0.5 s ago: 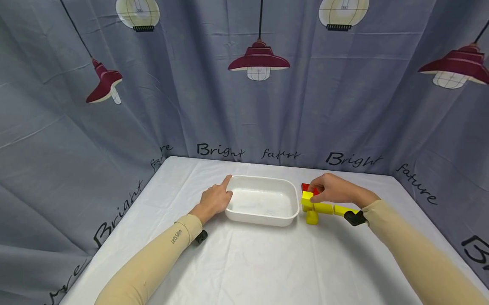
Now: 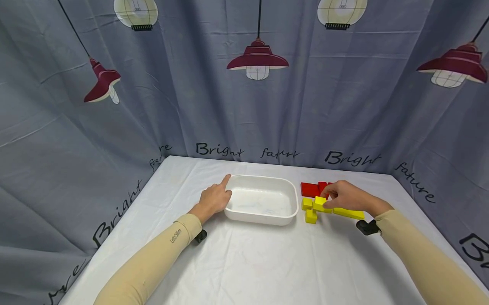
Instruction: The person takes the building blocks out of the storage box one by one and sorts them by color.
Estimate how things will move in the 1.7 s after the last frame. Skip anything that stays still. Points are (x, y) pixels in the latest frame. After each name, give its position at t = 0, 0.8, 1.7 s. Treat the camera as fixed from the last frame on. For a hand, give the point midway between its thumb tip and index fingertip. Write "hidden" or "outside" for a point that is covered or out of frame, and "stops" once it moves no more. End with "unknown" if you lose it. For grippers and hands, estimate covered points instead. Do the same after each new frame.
yellow cube block: (320, 203) (326, 213) (328, 218)
right hand: (328, 204) (334, 214) (336, 216)

